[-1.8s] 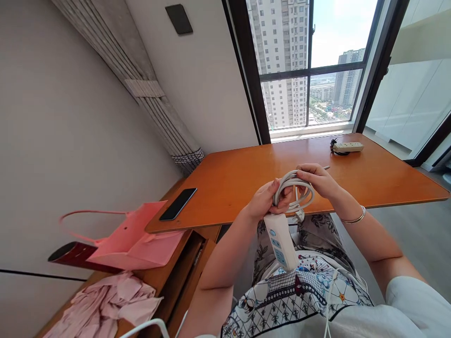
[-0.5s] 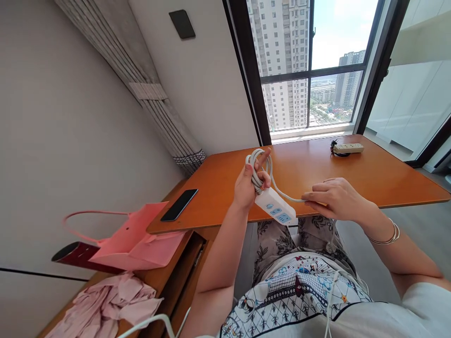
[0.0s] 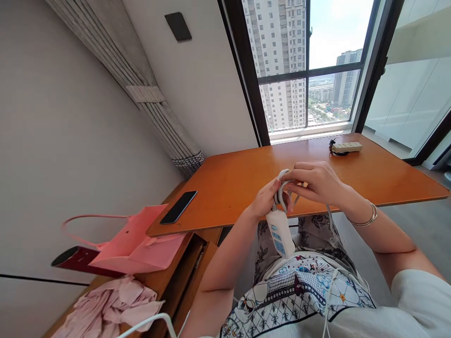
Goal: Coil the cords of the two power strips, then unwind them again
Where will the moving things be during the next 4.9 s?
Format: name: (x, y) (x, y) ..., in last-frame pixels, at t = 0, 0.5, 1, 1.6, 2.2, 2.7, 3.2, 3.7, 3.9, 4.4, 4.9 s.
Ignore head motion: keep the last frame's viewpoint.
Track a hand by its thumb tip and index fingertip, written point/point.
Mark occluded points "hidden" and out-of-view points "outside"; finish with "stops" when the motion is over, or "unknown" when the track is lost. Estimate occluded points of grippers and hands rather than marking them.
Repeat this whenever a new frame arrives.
white power strip with blue sockets and grey cord: (280, 233) (275, 244) (276, 243) (285, 222) (280, 212) (277, 247) (276, 244) (281, 236) (284, 219) (287, 222) (290, 224)
left hand: (281, 178)/(295, 187) (275, 182)/(279, 191) (275, 170)/(287, 183) (256, 163)/(260, 177) (268, 173)/(276, 166) (270, 187)/(292, 216) (282, 190)/(281, 191) (291, 186)/(292, 182) (292, 184)/(291, 173) (292, 181)/(293, 184) (295, 186)/(295, 168)
right hand: (283, 186)/(279, 184) (285, 175)/(278, 178) (290, 167)/(292, 179) (290, 197)/(285, 193) (301, 201)/(298, 198) (278, 209)/(274, 184) (297, 180)/(293, 161) (300, 171)/(303, 160) (300, 170)/(303, 159) (298, 170)/(296, 159) (296, 172)/(291, 169)

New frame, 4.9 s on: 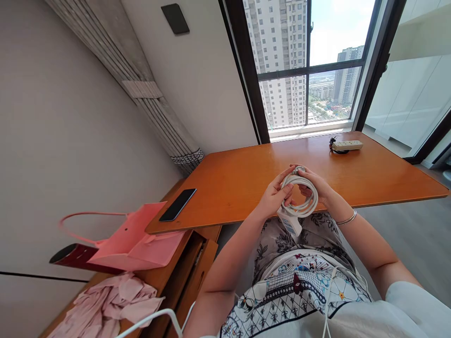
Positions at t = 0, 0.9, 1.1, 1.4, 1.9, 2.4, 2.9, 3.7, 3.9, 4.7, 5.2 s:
white power strip with blue sockets and grey cord: (290, 223) (288, 224) (288, 223) (286, 220) (294, 213) (289, 202) (302, 183) (314, 182) (315, 183) (305, 188) (294, 177)
left hand: (295, 184)/(295, 167) (290, 178)/(293, 171) (290, 179)/(292, 171) (293, 182)/(292, 173) (278, 168)/(279, 159) (268, 166)/(266, 160) (288, 180)/(283, 169) unknown
right hand: (297, 170)/(291, 167) (302, 185)/(291, 180) (301, 185)/(291, 185) (301, 181)/(296, 184) (310, 186)/(287, 186) (298, 213)/(290, 197) (312, 169)/(301, 170) (315, 168)/(310, 170) (315, 168)/(310, 173) (296, 173)/(298, 173) (305, 178)/(300, 174)

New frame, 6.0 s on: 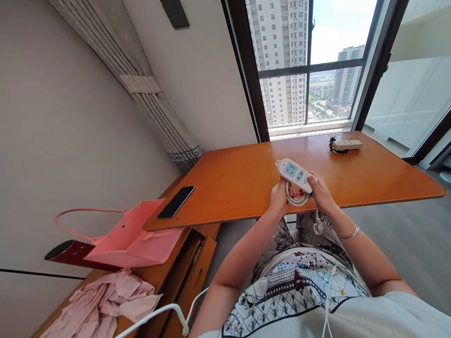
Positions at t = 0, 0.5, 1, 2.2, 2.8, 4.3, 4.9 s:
white power strip with blue sockets and grey cord: (295, 176) (295, 177) (301, 174) (339, 162) (344, 163) (363, 164) (358, 167)
left hand: (283, 168)/(289, 188) (279, 167)/(287, 187) (287, 176)/(298, 186) (297, 193)/(295, 195) (298, 194)/(296, 197) (296, 198)/(297, 200) (324, 188)/(328, 180)
right hand: (307, 175)/(301, 174) (306, 176)/(301, 173) (313, 173)/(309, 175) (343, 155)/(345, 149) (344, 170)/(344, 164) (362, 170)/(363, 161) (355, 172)/(358, 164)

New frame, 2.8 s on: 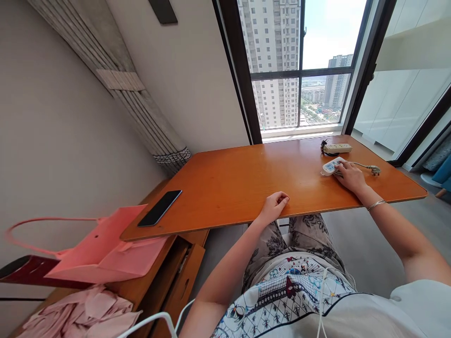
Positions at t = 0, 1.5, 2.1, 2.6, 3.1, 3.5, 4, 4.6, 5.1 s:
white power strip with blue sockets and grey cord: (334, 166) (352, 167) (348, 169) (324, 177) (327, 173) (325, 178) (325, 180) (324, 182) (318, 181)
left hand: (290, 198)/(289, 201) (288, 201)/(289, 204) (316, 191)/(320, 183) (317, 181)/(317, 182) (307, 177)/(308, 173) (307, 177)/(311, 177) (311, 180)/(316, 167) (311, 174)/(313, 168) (313, 169)/(312, 162)
right hand: (334, 173)/(334, 167) (351, 172)/(352, 164) (345, 174)/(347, 167) (326, 184)/(324, 174) (332, 181)/(328, 172) (328, 187)/(324, 175) (323, 169)/(320, 161) (319, 176)/(323, 180) (314, 181)/(318, 166)

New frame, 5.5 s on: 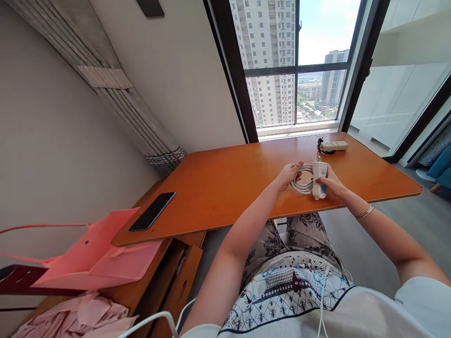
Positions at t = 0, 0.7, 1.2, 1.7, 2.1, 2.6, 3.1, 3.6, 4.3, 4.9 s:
white power strip with blue sockets and grey cord: (320, 180) (312, 190) (316, 189) (312, 196) (314, 195) (307, 203) (304, 203) (303, 206) (305, 208) (308, 194)
left hand: (308, 159)/(302, 170) (310, 166)/(303, 174) (307, 162)/(301, 170) (304, 167)/(297, 174) (309, 171)/(301, 174) (305, 177)/(301, 180) (305, 182)/(300, 178) (303, 182)/(299, 185) (307, 179)/(303, 187) (297, 172)/(296, 176)
right hand: (315, 179)/(317, 168) (308, 199)/(309, 161) (318, 172)/(307, 168) (311, 179)/(306, 174) (315, 176)/(307, 177) (306, 183)/(308, 178) (308, 181)/(310, 177) (306, 181)/(311, 178) (313, 189)/(309, 187) (308, 189)/(311, 174)

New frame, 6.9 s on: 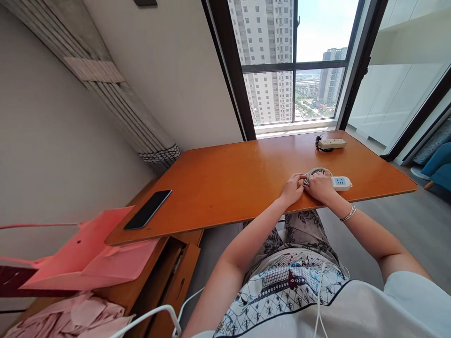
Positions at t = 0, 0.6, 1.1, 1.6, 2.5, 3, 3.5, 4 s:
white power strip with blue sockets and grey cord: (334, 183) (335, 183) (321, 167) (327, 170) (330, 175) (329, 174) (332, 175) (343, 167)
left hand: (299, 186)/(307, 179) (308, 188)/(315, 177) (308, 189)/(314, 181) (310, 189)/(314, 178) (308, 190)/(314, 179) (303, 184)/(315, 177) (312, 185)/(317, 186) (297, 184)/(304, 174)
right hand: (305, 183)/(311, 181) (316, 189)/(318, 173) (320, 182)/(307, 179) (324, 182)/(321, 172) (313, 188)/(316, 177) (310, 185)/(315, 178) (314, 191)/(318, 182) (325, 177)/(328, 175)

